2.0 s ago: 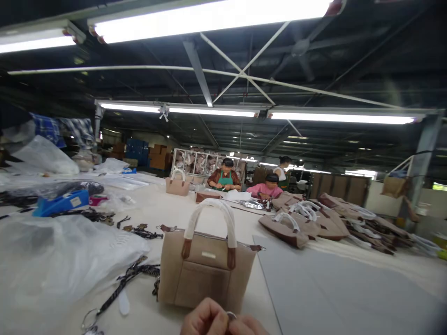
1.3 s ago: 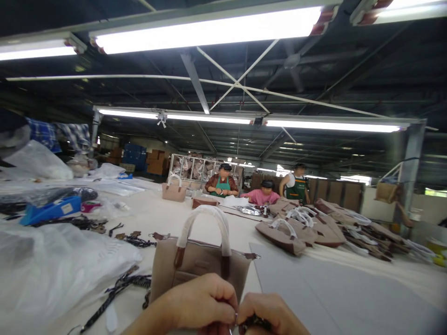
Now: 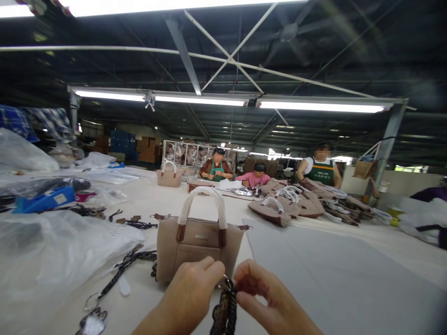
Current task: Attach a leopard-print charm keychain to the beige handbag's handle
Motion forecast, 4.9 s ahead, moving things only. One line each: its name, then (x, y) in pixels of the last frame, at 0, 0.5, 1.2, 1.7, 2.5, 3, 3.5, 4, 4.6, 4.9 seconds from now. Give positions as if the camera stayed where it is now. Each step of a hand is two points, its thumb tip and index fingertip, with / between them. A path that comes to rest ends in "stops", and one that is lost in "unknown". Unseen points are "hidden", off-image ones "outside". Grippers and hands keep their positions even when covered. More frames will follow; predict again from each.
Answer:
leopard-print charm keychain: (225, 309) (230, 322) (233, 303) (227, 324) (238, 293) (237, 287) (235, 300) (238, 319) (234, 307) (228, 322)
left hand: (209, 282)/(216, 289) (218, 284)/(224, 297) (224, 275)/(223, 293) (227, 282)/(226, 289) (221, 287)/(219, 294) (220, 296)/(230, 299) (221, 285)/(220, 277) (222, 299)/(225, 299) (229, 311)/(228, 312) (215, 295)/(212, 319)
right hand: (236, 299)/(237, 293) (241, 297)/(239, 295) (242, 326)/(241, 292) (230, 311)/(233, 304) (235, 298)/(235, 298) (234, 292)/(243, 298) (242, 298)/(250, 299) (240, 312)/(236, 308) (232, 285)/(234, 289) (228, 303)/(232, 310)

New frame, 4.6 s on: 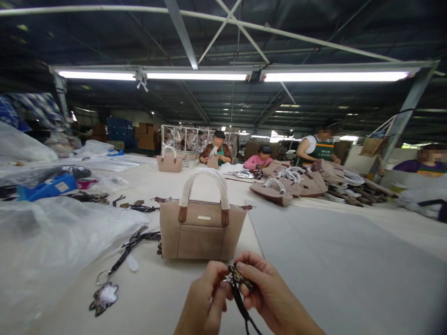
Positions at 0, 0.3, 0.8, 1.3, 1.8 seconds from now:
leopard-print charm keychain: (238, 282) (232, 295) (219, 309) (233, 308) (230, 291)
left hand: (233, 286)/(232, 286) (218, 272)/(216, 293) (224, 266)/(219, 285) (227, 273)/(228, 282) (226, 276)/(230, 281)
right hand: (236, 262)/(238, 265) (232, 279)/(236, 284) (223, 292)/(226, 294) (232, 288)/(235, 291) (235, 284)/(236, 281)

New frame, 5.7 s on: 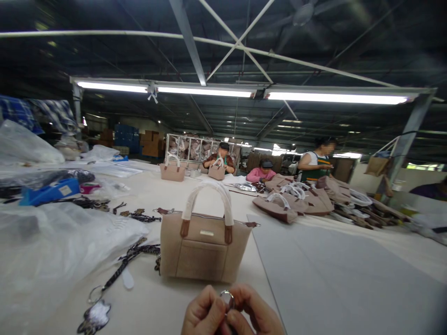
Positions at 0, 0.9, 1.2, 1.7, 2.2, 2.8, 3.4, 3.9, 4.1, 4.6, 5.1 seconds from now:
leopard-print charm keychain: hidden (232, 281) (230, 256) (227, 257) (227, 255) (231, 243) (231, 240) (229, 236) (233, 236) (229, 238) (229, 249)
beige handbag with wrapped handles: (204, 248) (204, 248) (204, 248) (204, 248) (204, 248) (204, 248) (204, 248) (204, 237) (206, 238) (206, 240) (207, 245)

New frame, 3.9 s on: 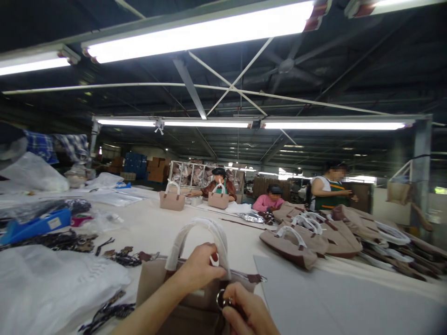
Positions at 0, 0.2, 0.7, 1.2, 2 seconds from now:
leopard-print charm keychain: (223, 301) (229, 301) (224, 303) (224, 326) (211, 314)
beige handbag with wrapped handles: (191, 300) (194, 300) (195, 304) (195, 313) (186, 313)
left hand: (223, 275)/(222, 266) (225, 273)/(226, 268) (226, 275)/(226, 269) (230, 294)/(228, 292) (225, 282)/(222, 286)
right hand: (224, 313)/(229, 314) (229, 309)/(232, 311) (227, 304)/(228, 307) (228, 310)/(223, 303) (218, 302)/(222, 306)

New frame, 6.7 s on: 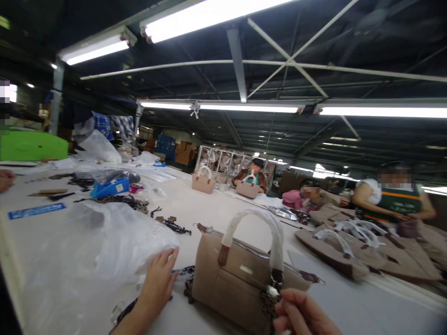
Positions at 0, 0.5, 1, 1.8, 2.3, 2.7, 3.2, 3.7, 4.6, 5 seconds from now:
leopard-print charm keychain: (271, 301) (271, 301) (283, 300) (315, 297) (321, 301) (322, 295) (307, 284) (304, 284) (301, 283) (304, 278)
thin clear plastic tag fastener: hidden hidden (298, 299) (285, 289) (287, 288) hidden hidden hidden hidden hidden

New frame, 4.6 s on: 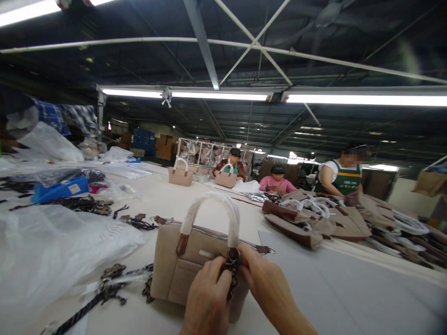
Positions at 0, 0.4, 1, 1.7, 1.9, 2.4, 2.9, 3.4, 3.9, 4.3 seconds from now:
left hand: (220, 291)/(233, 279) (231, 289)/(239, 269) (210, 253)/(217, 263) (219, 238)/(215, 242) (226, 236)/(219, 239) (230, 243)/(230, 248) (224, 244)/(225, 249) (227, 262)/(228, 258) (223, 267)/(228, 265) (226, 266)/(229, 258)
right hand: (246, 268)/(236, 260) (244, 268)/(231, 251) (242, 253)/(236, 254) (250, 248)/(252, 248) (253, 236)/(257, 235) (246, 246)/(248, 254) (244, 252)/(235, 257) (244, 256)/(239, 262) (240, 256)/(239, 260) (240, 260)/(239, 263)

